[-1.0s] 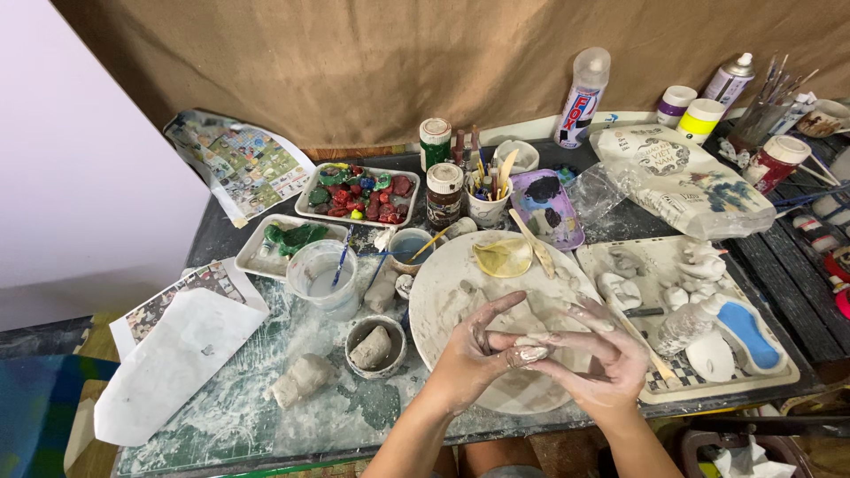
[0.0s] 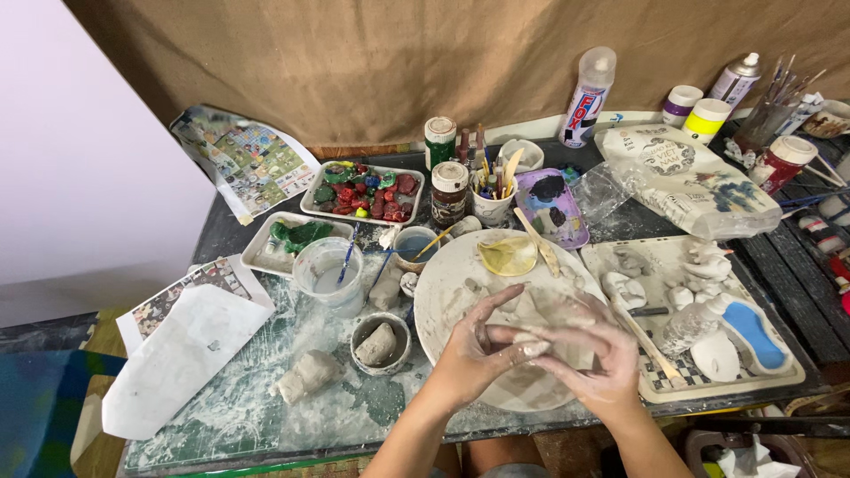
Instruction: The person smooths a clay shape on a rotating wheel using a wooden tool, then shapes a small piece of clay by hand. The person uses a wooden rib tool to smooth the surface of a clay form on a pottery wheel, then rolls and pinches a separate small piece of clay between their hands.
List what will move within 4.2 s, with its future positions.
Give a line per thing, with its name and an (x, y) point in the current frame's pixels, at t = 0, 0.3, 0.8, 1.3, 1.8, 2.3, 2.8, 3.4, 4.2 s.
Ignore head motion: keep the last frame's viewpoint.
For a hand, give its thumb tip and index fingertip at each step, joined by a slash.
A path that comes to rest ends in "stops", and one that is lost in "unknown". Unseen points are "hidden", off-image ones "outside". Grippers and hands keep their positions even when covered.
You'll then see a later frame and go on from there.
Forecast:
small gray clay piece: (526, 341) (401, 314) (373, 334) (406, 338) (406, 338) (407, 338) (410, 342) (411, 338) (454, 347)
left hand: (527, 350)/(517, 289) (408, 319)/(398, 287) (376, 336)/(375, 314) (413, 345)/(394, 307) (419, 344)/(392, 305) (420, 345)/(395, 306) (421, 345)/(399, 308) (421, 342)/(409, 309) (441, 353)/(453, 337)
right hand: (537, 358)/(584, 316) (472, 374)/(476, 336) (405, 387)/(404, 341) (424, 392)/(426, 369) (437, 386)/(441, 367) (440, 385)/(443, 361) (438, 385)/(442, 361) (442, 381)/(444, 362) (468, 370)/(484, 319)

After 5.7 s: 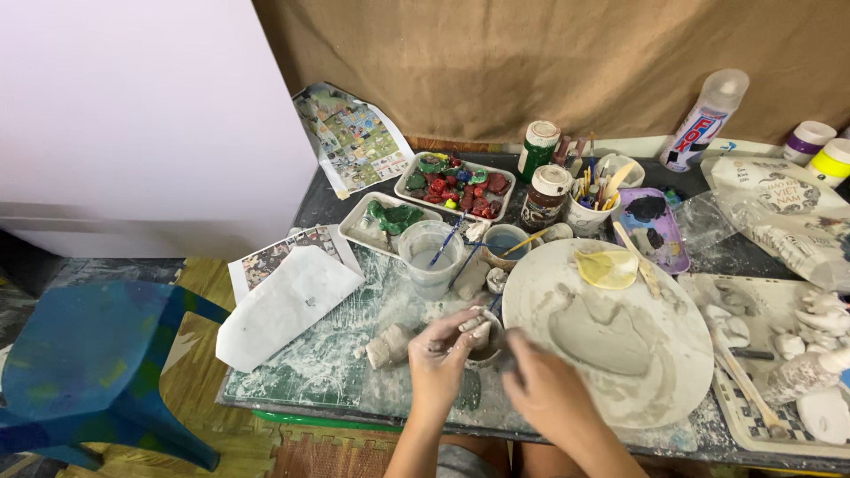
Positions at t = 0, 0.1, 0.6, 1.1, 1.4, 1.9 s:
small gray clay piece: (470, 328) (476, 330) (489, 329) (502, 330) (500, 331) (493, 333)
left hand: (476, 329)/(476, 312) (477, 335)/(482, 313) (494, 334)/(494, 313) (504, 337)/(508, 311) (506, 332)/(507, 311) (500, 338)/(505, 312)
right hand: (507, 373)/(510, 347) (532, 358)/(538, 332) (510, 379)/(520, 359) (521, 376)/(530, 353) (513, 381)/(523, 354) (508, 388)/(521, 364)

